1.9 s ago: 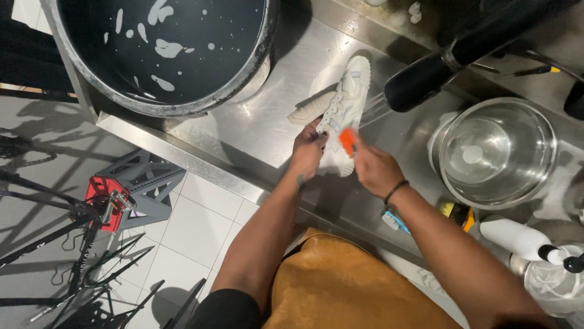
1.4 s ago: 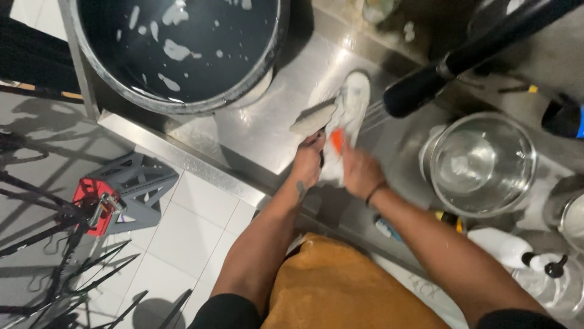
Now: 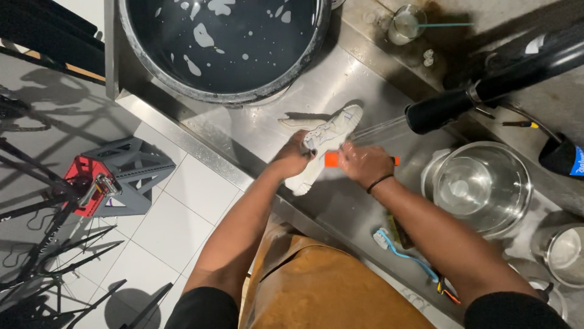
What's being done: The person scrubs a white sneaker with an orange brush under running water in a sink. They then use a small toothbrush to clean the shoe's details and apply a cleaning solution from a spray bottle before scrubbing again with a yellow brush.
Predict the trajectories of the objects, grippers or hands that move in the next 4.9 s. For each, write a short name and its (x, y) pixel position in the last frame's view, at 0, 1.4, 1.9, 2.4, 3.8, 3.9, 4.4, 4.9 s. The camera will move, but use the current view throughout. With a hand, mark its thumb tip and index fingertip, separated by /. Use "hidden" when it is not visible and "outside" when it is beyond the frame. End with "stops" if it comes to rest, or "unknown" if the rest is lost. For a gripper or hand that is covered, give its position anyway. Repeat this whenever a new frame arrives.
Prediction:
white sneaker: (324, 144) (315, 137) (322, 152) (320, 150) (314, 136) (315, 134) (304, 120) (329, 128)
orange scrub brush: (351, 160) (365, 128) (357, 145) (370, 136) (368, 130) (364, 135) (376, 154) (392, 136)
left hand: (315, 152)/(306, 133) (314, 148)/(302, 126) (323, 159)/(316, 137) (321, 157)/(314, 134) (307, 143)/(302, 116) (308, 141)/(301, 114) (351, 142)/(341, 122) (344, 150)/(355, 123)
right hand: (347, 150)/(356, 151) (369, 138)/(374, 133) (364, 146)/(360, 142) (366, 131)/(367, 135) (373, 126)/(380, 136) (373, 133)/(373, 140) (387, 148)/(383, 156) (401, 134)/(403, 147)

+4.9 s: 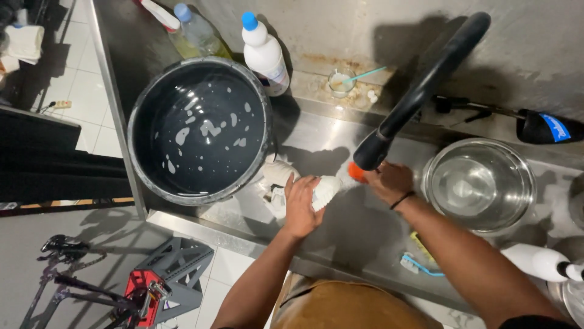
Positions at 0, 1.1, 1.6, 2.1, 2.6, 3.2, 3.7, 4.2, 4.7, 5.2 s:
white sneaker: (301, 190) (322, 188) (316, 187) (325, 185) (341, 171) (333, 174) (317, 183) (304, 190) (312, 190) (313, 192)
orange scrub brush: (360, 174) (378, 176) (376, 175) (346, 194) (379, 167) (367, 171) (342, 176) (335, 175) (341, 171) (332, 185)
left hand: (322, 202)/(319, 178) (341, 194)/(336, 178) (334, 197)/(325, 183) (332, 201)/(325, 175) (341, 178)/(338, 157) (328, 189)/(324, 169) (313, 207)/(306, 191) (295, 222)/(283, 208) (295, 233)/(300, 209) (298, 228)/(303, 207)
right hand: (366, 169)/(375, 178) (376, 173)/(386, 179) (373, 171)/(380, 176) (363, 181)/(366, 193) (381, 160)/(386, 169) (368, 172)/(375, 178) (350, 180)/(356, 184) (338, 178)/(346, 179) (344, 181)/(350, 174) (337, 185)/(345, 186)

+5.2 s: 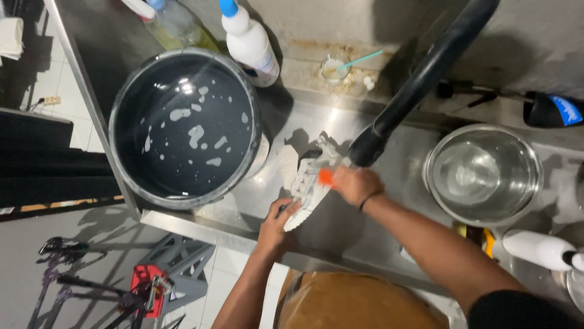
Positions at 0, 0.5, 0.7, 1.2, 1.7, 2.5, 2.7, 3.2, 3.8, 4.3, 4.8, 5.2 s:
white sneaker: (310, 185) (309, 183) (313, 182) (312, 177) (322, 177) (318, 183) (320, 182) (338, 201) (351, 209) (353, 213) (359, 207) (361, 209)
orange scrub brush: (330, 177) (331, 174) (354, 169) (410, 156) (375, 184) (426, 220) (448, 224) (467, 234) (458, 239) stops
black gooseneck faucet: (433, 64) (433, 64) (433, 64) (433, 64) (433, 64) (433, 64) (433, 64) (433, 64) (433, 64) (478, 59) outside outside
left hand: (296, 222)/(300, 200) (295, 218)/(296, 203) (285, 214)/(285, 208) (287, 211)/(290, 182) (303, 221)/(305, 194) (301, 218)/(303, 191) (303, 213)/(306, 191) (342, 218)/(344, 206) (383, 248)/(381, 246) (434, 147)/(431, 127) (461, 112)/(451, 115) (399, 126)/(407, 123)
right hand: (336, 177)/(345, 176) (340, 173)/(347, 177) (361, 159)/(366, 157) (364, 146)/(369, 150) (373, 183)/(381, 180) (425, 225)/(432, 213) (449, 233)/(457, 227) (468, 230)/(476, 227) (367, 189)/(372, 183) (351, 206)/(359, 181) (370, 207)/(370, 192) (476, 239)/(481, 228)

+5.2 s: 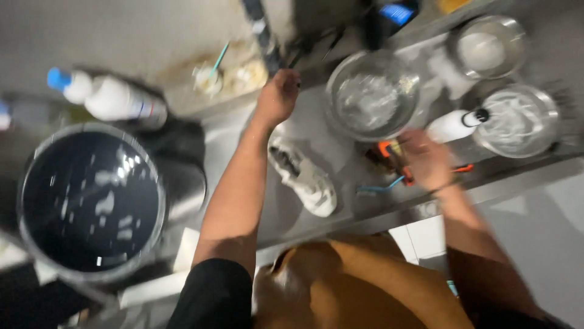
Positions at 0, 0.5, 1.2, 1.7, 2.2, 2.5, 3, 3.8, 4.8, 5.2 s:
white sneaker: (303, 178) (308, 183) (244, 138) (212, 113) (212, 153) (242, 174) (203, 144) (187, 119) (192, 145) (213, 137)
thin teal paintbrush: (220, 59) (220, 59) (220, 59) (220, 59) (220, 59) (220, 59) (233, 78) (271, 133) (268, 145) (259, 152)
left hand: (293, 92)/(298, 86) (291, 163)/(299, 156) (240, 166)/(231, 165) (221, 171)/(209, 164) (220, 185)/(213, 186) (242, 192)/(237, 195) (206, 178)/(208, 185) (209, 163)/(190, 144) (203, 166)/(207, 174) (217, 165)/(218, 169)
right hand: (406, 151)/(405, 139) (470, 130)/(504, 106) (471, 118)/(491, 116) (476, 114)/(492, 113) (463, 120)/(483, 112) (279, 97)/(275, 92) (221, 52)/(224, 54) (291, 123)/(298, 118) (275, 132)/(283, 129) (271, 138)/(280, 134)

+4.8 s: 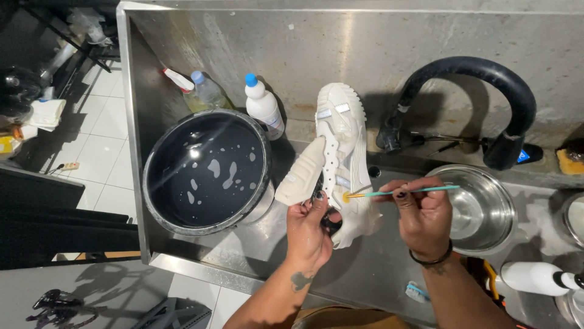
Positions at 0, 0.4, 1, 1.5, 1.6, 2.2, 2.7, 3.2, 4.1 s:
white sneaker: (342, 164) (348, 167) (349, 169) (344, 167) (344, 166) (344, 167) (335, 164) (309, 157) (304, 152)
thin teal paintbrush: (401, 192) (392, 194) (395, 197) (396, 198) (409, 194) (397, 198) (392, 191) (369, 129) (419, 135)
left hand: (324, 184)/(322, 192) (326, 190)/(323, 194) (321, 192)/(319, 198) (314, 196)/(318, 203) (313, 197)/(319, 208) (320, 200)/(318, 181) (314, 198)/(307, 177) (302, 197)/(290, 179) (296, 193)/(279, 175)
right hand: (397, 187)/(403, 188) (392, 190)/(399, 191) (394, 193)/(402, 197) (396, 198)/(405, 199) (400, 195)/(410, 197) (393, 201)/(397, 202) (389, 193)/(395, 193) (368, 131)/(367, 129) (417, 131)/(420, 131)

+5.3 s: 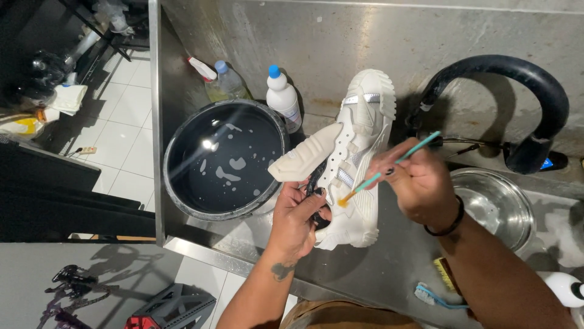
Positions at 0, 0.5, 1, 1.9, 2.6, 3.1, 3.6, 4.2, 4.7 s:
white sneaker: (354, 160) (354, 164) (354, 162) (358, 168) (352, 159) (348, 157) (345, 154) (337, 148) (331, 146)
thin teal paintbrush: (390, 168) (413, 158) (408, 160) (415, 164) (416, 159) (416, 156) (400, 174) (408, 169) (405, 186)
left hand: (321, 194)/(309, 186) (317, 187)/(307, 183) (315, 187)/(305, 184) (319, 191)/(310, 189) (317, 186)/(306, 184) (312, 186)/(302, 186) (310, 181)/(299, 183) (305, 179)/(294, 182) (305, 178)/(300, 189)
right hand: (382, 160)/(386, 163) (405, 155)/(406, 159) (403, 153)/(404, 157) (406, 159)/(407, 165) (399, 161)/(397, 170) (393, 162)/(394, 165) (382, 177)/(380, 185) (392, 171)/(390, 179) (395, 181)/(394, 191)

